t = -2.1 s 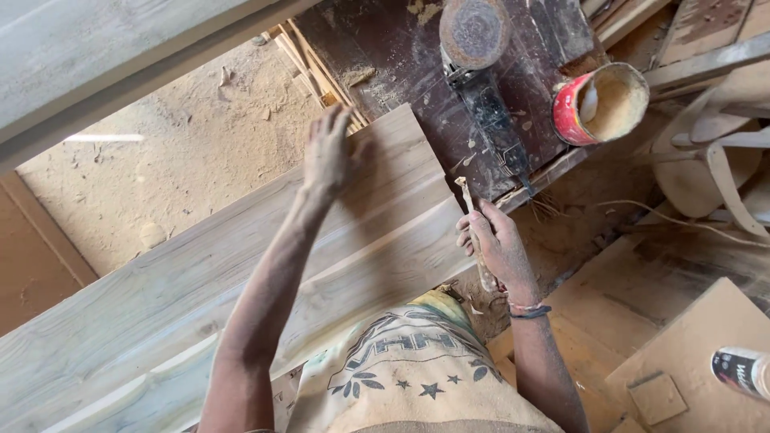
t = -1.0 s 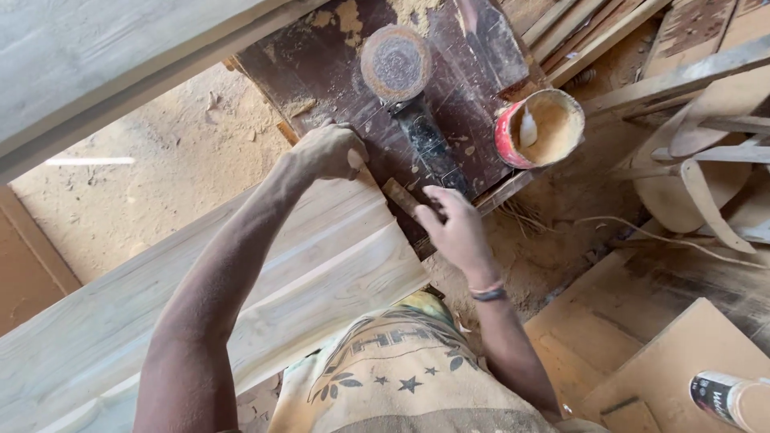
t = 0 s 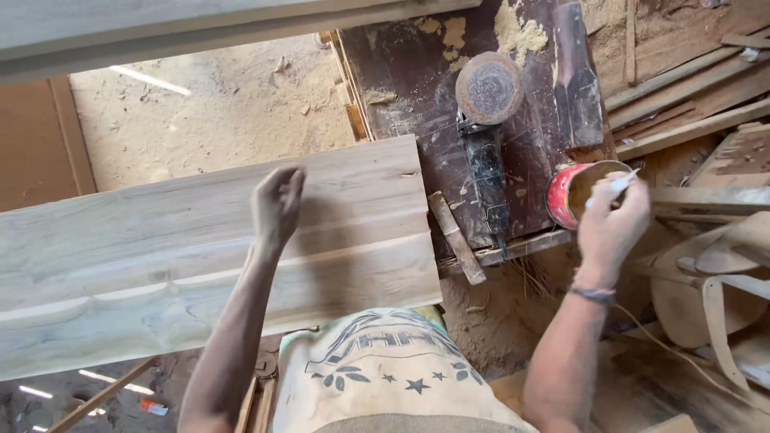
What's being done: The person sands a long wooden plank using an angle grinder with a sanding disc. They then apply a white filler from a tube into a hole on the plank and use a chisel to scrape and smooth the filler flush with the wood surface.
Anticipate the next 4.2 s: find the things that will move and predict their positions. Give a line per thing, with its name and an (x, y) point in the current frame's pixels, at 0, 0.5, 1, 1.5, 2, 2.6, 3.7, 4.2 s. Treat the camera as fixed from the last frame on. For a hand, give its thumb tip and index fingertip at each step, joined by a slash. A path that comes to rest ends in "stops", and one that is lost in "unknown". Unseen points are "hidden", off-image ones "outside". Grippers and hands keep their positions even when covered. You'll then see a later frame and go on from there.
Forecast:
small white glue bottle with red label: (616, 186) (430, 176) (425, 169) (474, 199) (619, 218) (599, 205) hidden hidden
left hand: (306, 175)/(306, 166) (281, 193)/(280, 195) (282, 195)/(281, 197) (316, 201)/(313, 192) (431, 201)/(425, 179) (424, 193)/(401, 172) outside outside
right hand: (601, 184)/(594, 180) (401, 178)/(420, 169) (405, 172)/(416, 172) (456, 194)/(452, 189) (618, 198)/(609, 200) (606, 186)/(594, 191) unknown

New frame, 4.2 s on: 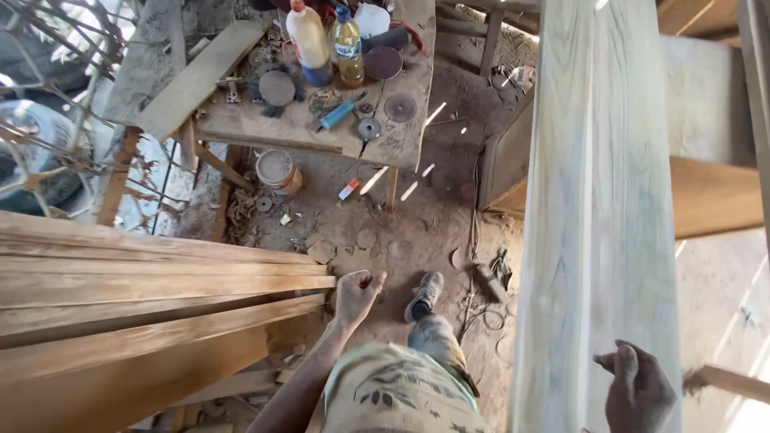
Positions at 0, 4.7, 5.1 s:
left hand: (382, 275)/(368, 296) outside outside

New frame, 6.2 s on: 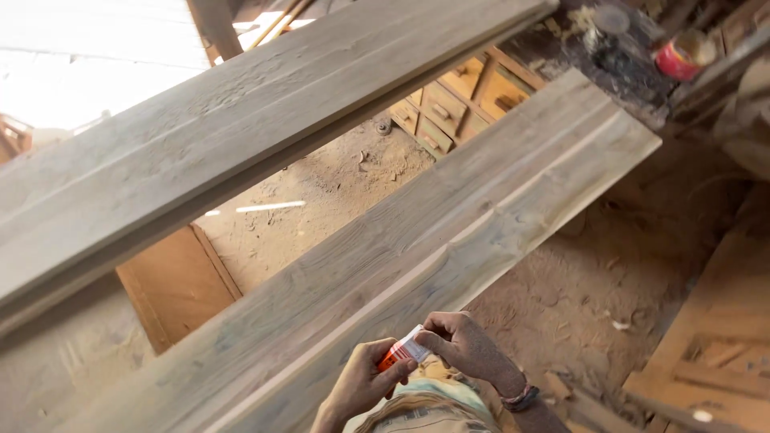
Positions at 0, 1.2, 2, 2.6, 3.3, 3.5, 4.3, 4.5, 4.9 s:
orange and white glue box: (405, 350) (656, 294) (670, 161) (670, 108) (717, 63) (718, 67) (664, 88) (648, 135) (698, 280)
small white glue bottle: hidden hidden hidden hidden hidden hidden (738, 22) (721, 39) (677, 136)
small white bottle cap: hidden hidden hidden hidden hidden hidden (687, 61) (677, 84) (635, 154)
left hand: (414, 365)/(407, 372) (678, 285)/(686, 269) (686, 155)/(692, 139) (697, 98)/(687, 90) (761, 35)/(745, 36) (755, 44)/(737, 45) (682, 91)/(654, 84) (670, 134)/(639, 131) (696, 260)/(673, 267)
right hand: (418, 339)/(424, 349) (660, 299)/(634, 295) (695, 173)/(687, 174) (699, 115)/(679, 113) (720, 77)/(712, 82) (725, 76)/(715, 80) (749, 18)/(732, 22) (727, 32)/(713, 37) (690, 134)/(670, 141)

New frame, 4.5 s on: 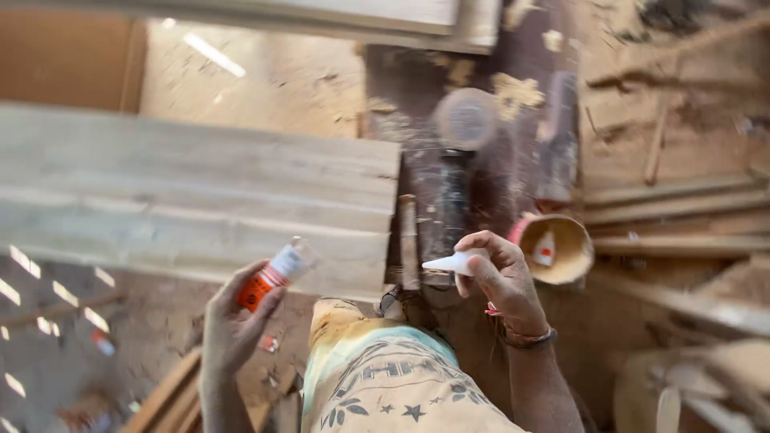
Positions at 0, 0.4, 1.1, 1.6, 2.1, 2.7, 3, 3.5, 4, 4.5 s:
orange and white glue box: (271, 277) (77, 429) outside hidden hidden hidden hidden hidden hidden hidden
small white glue bottle: (457, 262) (244, 305) outside outside outside outside outside outside outside outside
small white bottle cap: (433, 265) (266, 282) (41, 312) outside outside outside stops
left hand: (281, 298)/(267, 263) (94, 415)/(65, 398) outside outside outside outside outside outside outside outside
right hand: (469, 261)/(458, 251) (244, 317)/(244, 303) outside outside outside outside outside outside outside outside

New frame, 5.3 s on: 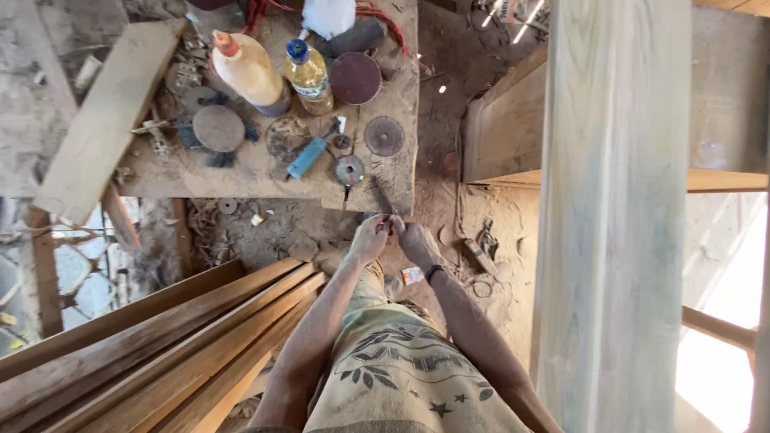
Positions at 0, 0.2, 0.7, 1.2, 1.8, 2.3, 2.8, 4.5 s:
small white glue bottle: (385, 225) (378, 229) (364, 184) (485, 170) outside outside outside hidden
knife with wooden handle: (387, 207) (396, 213) (366, 150) (366, 157) stops
left hand: (387, 225)/(392, 222) (379, 229)/(384, 232) (370, 177)/(379, 177) (491, 181)/(496, 185) outside outside outside outside
right hand: (393, 219)/(399, 245) (400, 220)/(405, 242) (377, 172)/(383, 160) (460, 218)/(465, 209) outside outside outside outside

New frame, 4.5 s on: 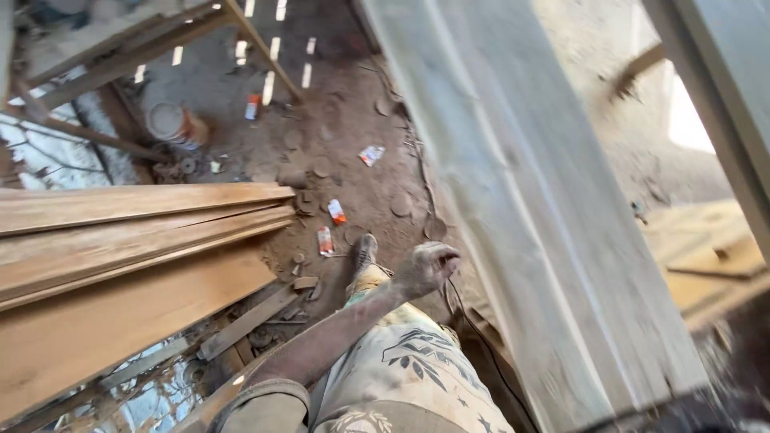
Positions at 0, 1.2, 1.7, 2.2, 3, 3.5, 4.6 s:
blue-handled chisel: hidden outside outside (351, 60) outside outside (722, 416)
left hand: (457, 260)/(458, 257) outside outside (339, 87)/(367, 80) (425, 97)/(405, 89) (462, 141)/(434, 123) (491, 228)/(471, 209)
right hand: (746, 411)/(752, 404) outside outside (347, 36)/(362, 43) outside (664, 432)/(679, 426) (701, 423)/(708, 400)

